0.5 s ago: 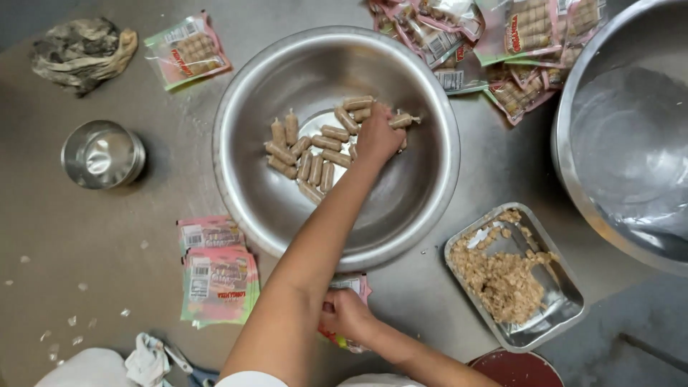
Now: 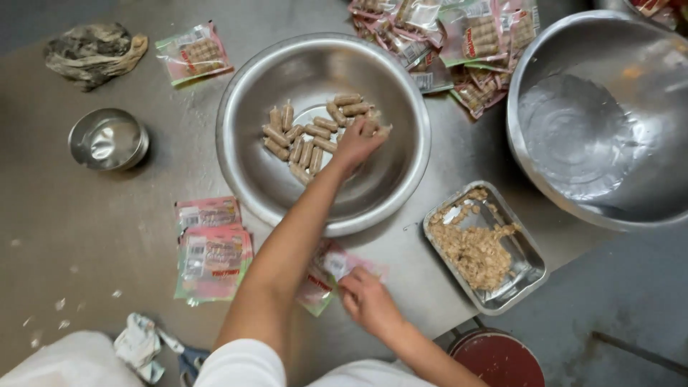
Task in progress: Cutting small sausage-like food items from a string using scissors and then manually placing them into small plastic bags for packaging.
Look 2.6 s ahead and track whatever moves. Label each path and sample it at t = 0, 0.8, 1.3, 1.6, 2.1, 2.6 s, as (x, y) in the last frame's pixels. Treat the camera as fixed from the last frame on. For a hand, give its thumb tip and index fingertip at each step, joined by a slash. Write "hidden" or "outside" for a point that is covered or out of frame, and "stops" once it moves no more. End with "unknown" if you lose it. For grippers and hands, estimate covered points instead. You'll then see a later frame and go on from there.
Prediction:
pink and green printed plastic bag: (350, 269) (320, 277) (295, 306) (307, 307) (299, 308) (305, 302)
handful of small sausages: (372, 127) (333, 234) (305, 311) (313, 309) hidden hidden
left hand: (388, 133)/(377, 129) (318, 322)/(317, 304) (302, 341)/(305, 330) (312, 325)/(304, 297) (298, 222)/(300, 220) (320, 158)/(319, 160)
right hand: (342, 291)/(338, 290) (294, 325)/(289, 321) (266, 370)/(266, 364) (277, 360)/(281, 357) (310, 326)/(300, 303) (316, 319)/(305, 296)

